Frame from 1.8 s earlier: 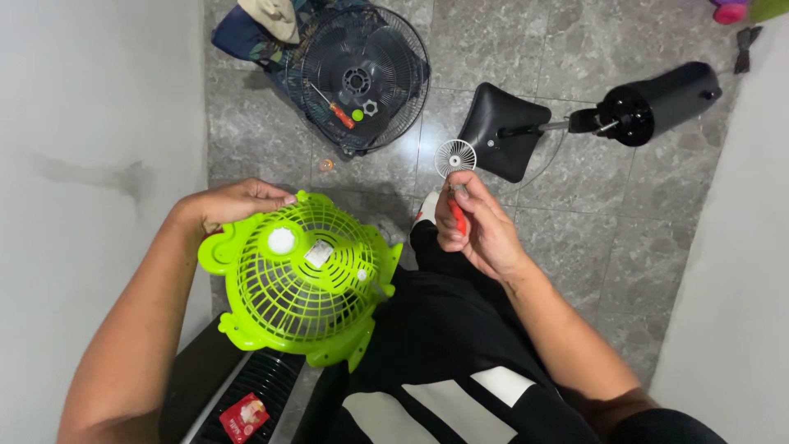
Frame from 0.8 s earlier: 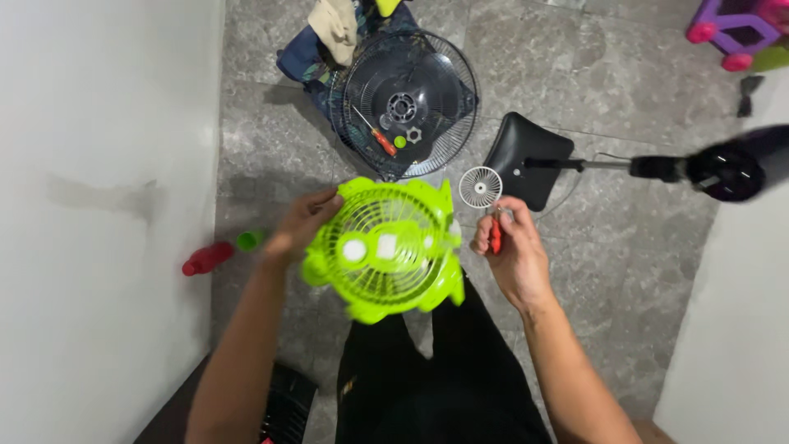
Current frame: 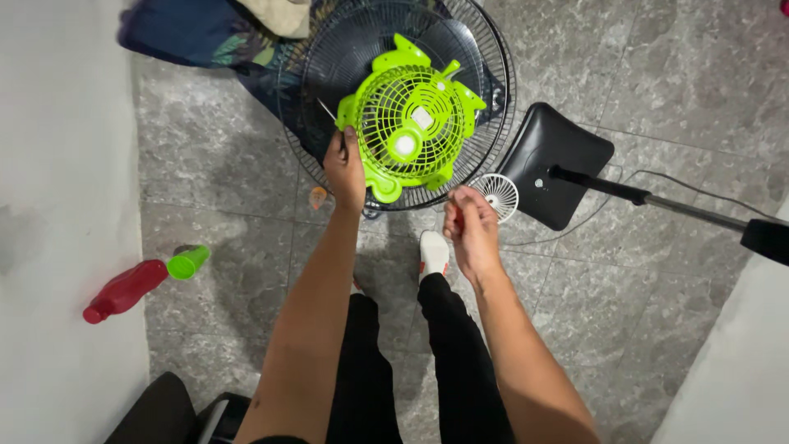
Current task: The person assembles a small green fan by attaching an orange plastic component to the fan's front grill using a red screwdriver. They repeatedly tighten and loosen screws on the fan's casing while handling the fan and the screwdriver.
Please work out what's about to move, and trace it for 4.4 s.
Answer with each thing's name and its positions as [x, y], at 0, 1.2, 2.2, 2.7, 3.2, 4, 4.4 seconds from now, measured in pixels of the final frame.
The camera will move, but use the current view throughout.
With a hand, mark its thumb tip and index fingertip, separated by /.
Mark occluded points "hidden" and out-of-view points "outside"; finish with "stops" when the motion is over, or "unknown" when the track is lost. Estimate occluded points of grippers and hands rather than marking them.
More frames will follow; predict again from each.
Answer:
small green frog-shaped fan: [408, 121] outside stops
short red screwdriver: hidden [338, 215] [363, 214] [355, 219] [491, 399] hidden hidden
orange screwdriver bit holder: [318, 196] [318, 196] [318, 196] [318, 187] outside hidden hidden
left hand: [351, 127]/[355, 124] [321, 213]/[327, 210] [315, 210]/[297, 197] [331, 197]/[315, 181] outside/[320, 358] unknown
right hand: [459, 193]/[453, 194] [327, 216]/[320, 204] [351, 211]/[354, 206] [340, 218]/[342, 213] [427, 359]/[436, 344] unknown

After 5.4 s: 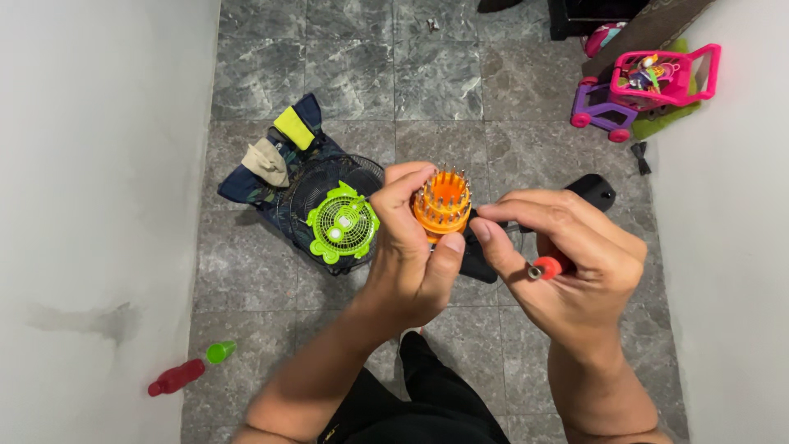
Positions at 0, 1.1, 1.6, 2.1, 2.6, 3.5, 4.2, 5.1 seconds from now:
short red screwdriver: [545, 268] [485, 233] [483, 220] [513, 231] [516, 252] [491, 298] [462, 259] [482, 209]
orange screwdriver bit holder: [441, 205] [409, 211] [413, 219] [406, 229] [418, 240] [431, 268] [414, 244] [404, 230]
left hand: [452, 234]/[419, 181] [429, 232]/[388, 190] [434, 247]/[394, 192] [423, 255]/[393, 201] [423, 265]/[411, 206] [412, 277]/[452, 250] [402, 248]/[435, 226] [403, 236]/[411, 211]
right hand: [480, 224]/[496, 207] [436, 209]/[442, 199] [445, 203]/[449, 198] [446, 221]/[450, 205] [449, 237]/[450, 222] [498, 263]/[448, 242] [476, 236]/[431, 221] [445, 219]/[426, 200]

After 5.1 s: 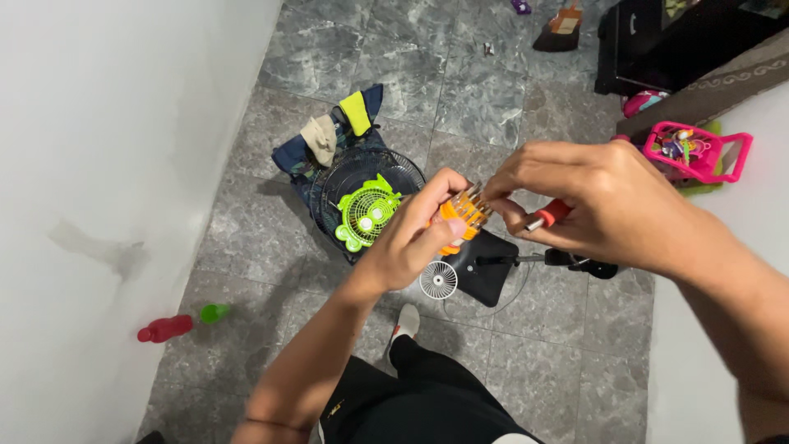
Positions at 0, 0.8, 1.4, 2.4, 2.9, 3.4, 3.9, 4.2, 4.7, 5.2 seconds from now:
short red screwdriver: [550, 215] [540, 225] [515, 253] [425, 226] [367, 255] [364, 250] [379, 211] [411, 179] [406, 167] [376, 196]
orange screwdriver bit holder: [460, 218] [455, 208] [463, 220] [326, 224] [316, 278] [316, 275] [301, 269] stops
left hand: [456, 224]/[465, 204] [458, 215]/[467, 186] [450, 227]/[469, 187] [335, 228]/[317, 210] [319, 281]/[312, 269] [320, 276]/[308, 266] [360, 204]/[362, 203] [391, 173]/[391, 172] [388, 164]/[389, 156] [360, 176]/[355, 171]
right hand: [510, 215]/[497, 193] [487, 212]/[478, 193] [527, 231]/[480, 199] [409, 229]/[405, 226] [355, 256]/[355, 256] [351, 251]/[351, 251] [364, 210]/[364, 211] [408, 177]/[409, 176] [403, 167]/[404, 166] [379, 192]/[376, 188]

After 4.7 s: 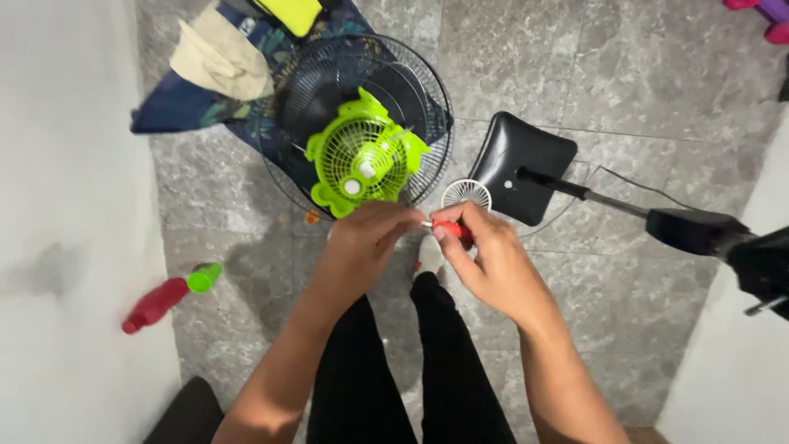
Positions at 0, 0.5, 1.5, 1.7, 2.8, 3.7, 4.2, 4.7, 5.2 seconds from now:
small green frog-shaped fan: [365, 158] [365, 158] [301, 230] [292, 381] outside outside outside outside outside
short red screwdriver: [449, 229] [394, 210] [440, 204] [403, 263] hidden outside outside outside outside
left hand: [411, 225]/[414, 211] [365, 157]/[357, 139] [300, 169]/[312, 159] [327, 294]/[324, 284] outside outside outside outside outside
right hand: [442, 232]/[443, 221] [400, 202]/[393, 189] [440, 207]/[436, 190] [412, 265]/[404, 243] [483, 345]/[479, 325] outside outside outside outside

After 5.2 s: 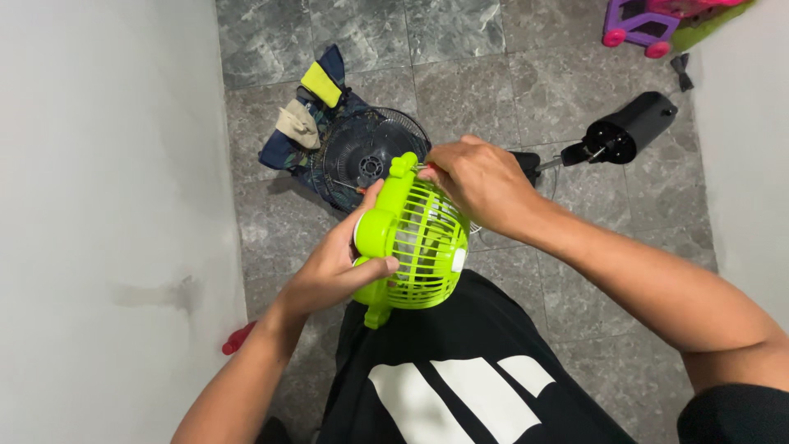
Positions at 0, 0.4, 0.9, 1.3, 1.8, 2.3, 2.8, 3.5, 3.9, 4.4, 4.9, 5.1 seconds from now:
small green frog-shaped fan: [409, 241] [413, 228] [415, 223] [414, 223] [409, 218] [413, 217] [430, 230] [491, 242] [517, 249] [520, 240] [496, 223] [487, 218]
short red screwdriver: [427, 166] [432, 159] hidden hidden hidden [437, 155] [462, 178] hidden hidden [543, 192] [521, 182] [514, 182]
left hand: [394, 263]/[386, 184] [398, 252]/[388, 175] [395, 244]/[395, 172] [396, 247]/[394, 167] [392, 243]/[386, 169] [400, 237]/[391, 168] [411, 247]/[413, 178] [474, 257]/[476, 193] [503, 263]/[495, 201] [507, 255]/[498, 194] [482, 237]/[477, 187] [475, 232]/[472, 187]
right hand: [424, 176]/[436, 171] [432, 169]/[444, 163] [430, 167]/[449, 163] [432, 163]/[449, 156] [425, 161]/[435, 152] [429, 162]/[441, 158] [452, 178]/[461, 172] [510, 184]/[519, 185] [531, 189]/[536, 188] [531, 188]/[541, 187] [503, 179]/[506, 177] [498, 180]/[498, 177]

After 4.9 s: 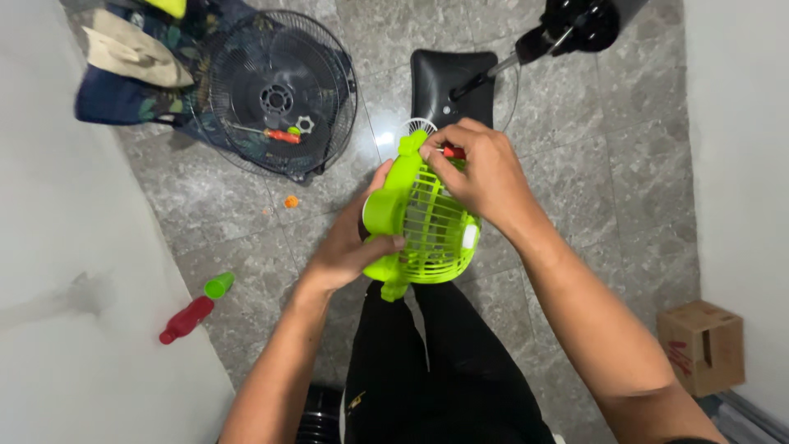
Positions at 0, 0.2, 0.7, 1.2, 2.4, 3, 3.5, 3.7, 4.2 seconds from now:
small green frog-shaped fan: [420, 218] [418, 195] [415, 176] [378, 155] [405, 172] [403, 180] [406, 290] [394, 349] [394, 357]
short red screwdriver: [451, 152] [449, 140] [443, 146] [428, 150] [482, 127] [440, 157] [485, 239] [498, 264] [518, 279]
left hand: [401, 243]/[392, 165] [403, 219]/[395, 152] [413, 195]/[403, 148] [419, 202]/[405, 149] [386, 179]/[385, 157] [377, 182]/[390, 162] [322, 225]/[360, 232] [318, 256]/[383, 229] [430, 281]/[422, 230]
right hand: [425, 152]/[431, 146] [428, 140]/[428, 134] [421, 146]/[421, 141] [425, 153]/[422, 156] [475, 122]/[477, 120] [447, 152]/[438, 159] [469, 251]/[484, 243] [468, 267]/[496, 270] [477, 286]/[512, 283]

